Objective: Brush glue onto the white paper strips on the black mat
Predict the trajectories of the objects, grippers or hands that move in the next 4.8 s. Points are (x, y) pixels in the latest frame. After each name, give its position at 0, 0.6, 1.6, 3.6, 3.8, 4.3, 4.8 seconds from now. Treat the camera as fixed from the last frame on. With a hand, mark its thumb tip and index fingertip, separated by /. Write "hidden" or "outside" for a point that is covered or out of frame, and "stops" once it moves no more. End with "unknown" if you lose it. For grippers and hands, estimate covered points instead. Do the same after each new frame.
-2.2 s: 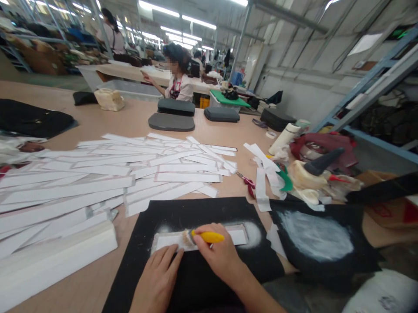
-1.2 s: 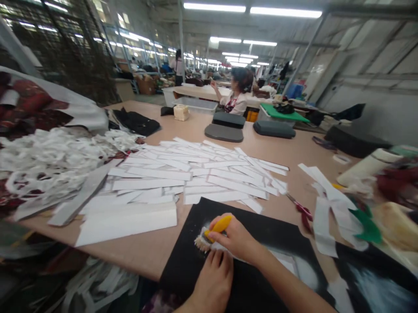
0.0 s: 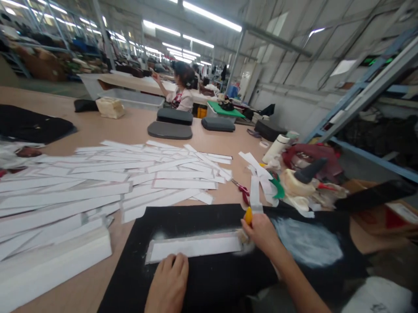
yellow-handled glue brush: (228, 223) (268, 231) (250, 236) (229, 240) (229, 246) stops
red patterned fabric strip with pale back: (195, 243) (195, 243) (198, 245) (70, 114) hidden hidden hidden
white paper strip: (195, 247) (195, 247) (195, 247) (70, 112) hidden hidden hidden
left hand: (177, 269)/(188, 257) (227, 241)/(228, 245) (233, 236)/(235, 240) (91, 118)/(89, 119) (164, 182)/(161, 174) (180, 242)/(181, 219) (148, 253)/(143, 235)

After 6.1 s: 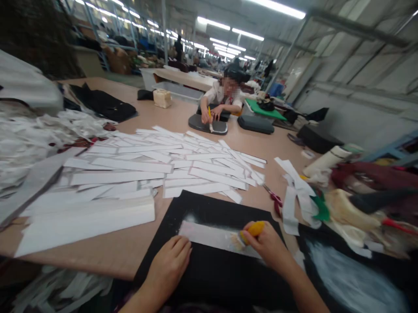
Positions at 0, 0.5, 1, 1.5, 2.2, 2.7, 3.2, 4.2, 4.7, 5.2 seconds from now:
yellow-handled glue brush: (249, 233) (282, 249) (222, 229) (175, 218) (166, 214) (151, 221) (157, 217) (223, 228) (212, 233) (233, 243)
white paper strip: hidden hidden hidden hidden hidden (107, 220) (92, 222) (202, 224) (190, 232) (205, 240)
translucent backing strip: hidden hidden hidden hidden hidden (116, 202) outside hidden hidden hidden
left hand: (189, 249)/(194, 244) (190, 251)/(193, 245) (144, 221)/(144, 219) (137, 223)/(143, 222) (139, 227)/(146, 226) (83, 210)/(91, 211) outside (129, 260)/(117, 245) (72, 287)/(72, 271) outside/(24, 295)
right hand: (243, 229)/(245, 235) (288, 244)/(284, 247) (218, 232)/(213, 220) (176, 221)/(165, 218) (170, 220)/(157, 217) (154, 228)/(144, 228) (153, 225)/(148, 220) (202, 237)/(211, 225) (192, 247)/(198, 234) unknown

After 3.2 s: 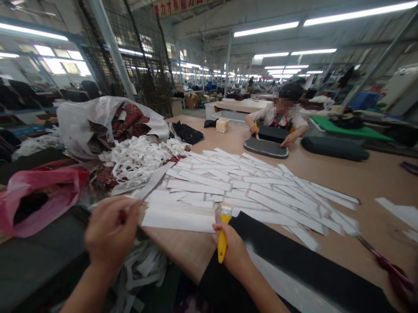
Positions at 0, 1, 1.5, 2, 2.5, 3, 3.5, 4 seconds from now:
yellow-handled glue brush: (223, 230) (312, 272) (297, 272) (322, 301) outside outside outside outside
white paper strip: (182, 218) (282, 256) (268, 259) (280, 276) (292, 292) (308, 298) (300, 297) (298, 296)
left hand: (153, 209)/(152, 205) (199, 262)/(191, 243) (167, 264)/(165, 251) (139, 263)/(144, 255) (256, 243)/(249, 247) (250, 258)/(249, 251) (245, 257)/(245, 248) (243, 256)/(245, 246)
right hand: (219, 237)/(216, 230) (287, 271)/(292, 261) (274, 278)/(277, 265) unknown

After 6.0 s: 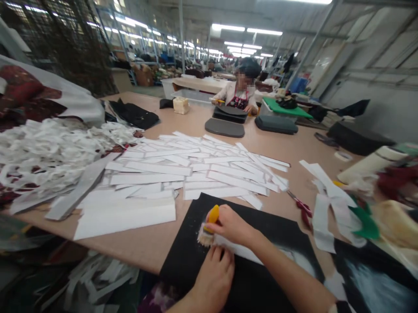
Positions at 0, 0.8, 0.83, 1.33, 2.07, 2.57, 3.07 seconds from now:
yellow-handled glue brush: (209, 225) (246, 230) (259, 233) (330, 267) (357, 276) (348, 274) (307, 268)
left hand: (231, 270)/(235, 255) (225, 266)/(233, 255) (224, 265)/(234, 254) (241, 255)/(244, 257) (292, 265)/(291, 271) (290, 261)/(290, 266) (283, 250)/(282, 256)
right hand: (207, 224)/(210, 224) (247, 226)/(252, 233) (258, 228)/(262, 236) (327, 258)/(324, 263) (358, 271)/(347, 271) (346, 275)/(336, 259) (299, 267)/(297, 258)

